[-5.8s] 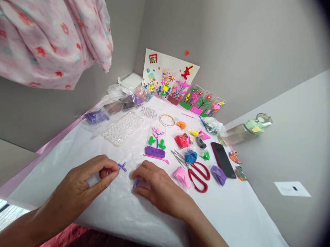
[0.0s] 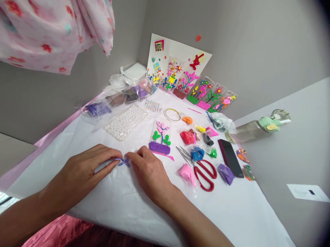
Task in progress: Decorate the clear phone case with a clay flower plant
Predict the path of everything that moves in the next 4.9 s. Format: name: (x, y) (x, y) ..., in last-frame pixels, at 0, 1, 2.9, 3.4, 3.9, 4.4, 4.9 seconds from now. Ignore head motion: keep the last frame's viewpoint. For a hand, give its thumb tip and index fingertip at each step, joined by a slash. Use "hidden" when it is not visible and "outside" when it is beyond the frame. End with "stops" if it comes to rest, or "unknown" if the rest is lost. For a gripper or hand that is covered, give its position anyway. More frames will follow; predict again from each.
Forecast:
pink sculpting tool: (162, 154) (162, 154) (162, 154) (160, 154) (161, 158) (162, 170) (166, 173)
left hand: (119, 161)/(123, 159) (123, 163)/(125, 166) unknown
right hand: (134, 161)/(125, 157) (135, 165)/(131, 165) (168, 181)/(163, 184) (177, 163)/(175, 166) (176, 162)/(172, 167) (177, 167)/(172, 175) (179, 165)/(174, 174)

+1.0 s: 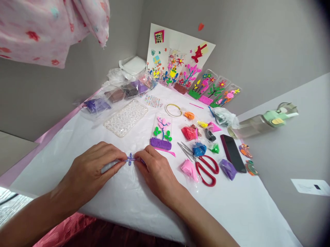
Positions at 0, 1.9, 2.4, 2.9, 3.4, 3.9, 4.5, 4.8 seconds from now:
pink sculpting tool: (164, 151) (164, 151) (162, 150) (163, 154) (164, 165) (167, 169) (153, 172) (155, 193)
right hand: (136, 161)/(133, 161) (170, 177)/(165, 180) (179, 159)/(176, 162) (178, 158)/(174, 163) (178, 163)/(174, 170) (181, 161)/(175, 170) (160, 177)/(156, 185) (147, 181)/(136, 191)

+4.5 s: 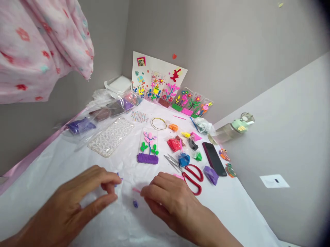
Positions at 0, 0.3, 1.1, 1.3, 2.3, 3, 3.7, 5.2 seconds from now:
pink sculpting tool: (139, 191) (138, 215) (166, 200) stops
bag of red clay: (174, 145) (174, 145) (174, 145) (173, 142) (158, 153) (155, 156) (172, 144) (175, 147)
left hand: (111, 190)/(113, 184) (114, 188)/(103, 208) unknown
right hand: (146, 196)/(142, 205) (131, 204)/(120, 217) (171, 173)/(163, 167) (172, 145)/(177, 140) (161, 155)/(158, 147) (157, 157)/(154, 149) (173, 145)/(173, 140) (150, 173)/(147, 176)

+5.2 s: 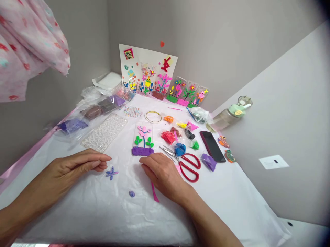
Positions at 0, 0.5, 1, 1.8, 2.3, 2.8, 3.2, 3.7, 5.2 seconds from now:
purple clay flower: (111, 173) (111, 173) (111, 173) (111, 173) (111, 173) (111, 173) (111, 173) (111, 173) (149, 154)
tiny red clay ball: hidden hidden (100, 160) (110, 169) (111, 171) (111, 172) (111, 172) (111, 173) hidden
left hand: (101, 162)/(105, 159) (96, 159)/(90, 168) (102, 164)/(101, 158) (111, 172)/(111, 169) (111, 174)/(113, 171) (112, 174)/(115, 172) (112, 175)/(113, 175) (109, 172)/(111, 171) (146, 155)/(145, 153)
right hand: (144, 164)/(141, 167) (144, 166)/(141, 168) (143, 167)/(140, 169) (141, 168)/(140, 172) (141, 169)/(139, 172) (141, 170)/(139, 173) (140, 169)/(139, 173) (140, 170)/(139, 172) (151, 154)/(152, 153)

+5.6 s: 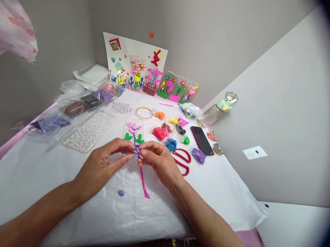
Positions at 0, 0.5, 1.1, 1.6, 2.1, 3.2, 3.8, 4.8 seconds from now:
purple clay flower: (137, 152) (136, 156) (135, 153) (135, 155) (135, 153) (134, 156) (131, 148) (142, 119)
left hand: (134, 155)/(135, 151) (135, 156)/(136, 156) (134, 154)/(133, 154) (134, 155)/(134, 154) (133, 153)/(131, 150) (135, 154)/(133, 155) (131, 143)/(131, 147) (143, 117)/(141, 122)
right hand: (139, 151)/(139, 150) (136, 153)/(138, 152) (137, 152)/(138, 148) (134, 156)/(137, 155) (133, 159)/(138, 150) (132, 161)/(138, 151) (142, 151)/(140, 150) unknown

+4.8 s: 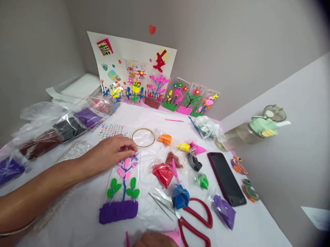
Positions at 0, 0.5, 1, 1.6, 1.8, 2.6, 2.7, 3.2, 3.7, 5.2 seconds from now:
pink sculpting tool: (127, 239) (127, 239) (142, 196) (156, 159) (161, 164) (158, 165) (158, 165) (156, 169) (154, 170) (160, 160)
left hand: (137, 152)/(136, 155) (136, 149)/(138, 152) (134, 146)/(139, 147) (133, 148)/(138, 151) (134, 148)/(139, 150) (132, 147)/(136, 149) (132, 147)/(136, 149) (128, 151)/(132, 155) (130, 151)/(132, 155) (132, 151)/(131, 156)

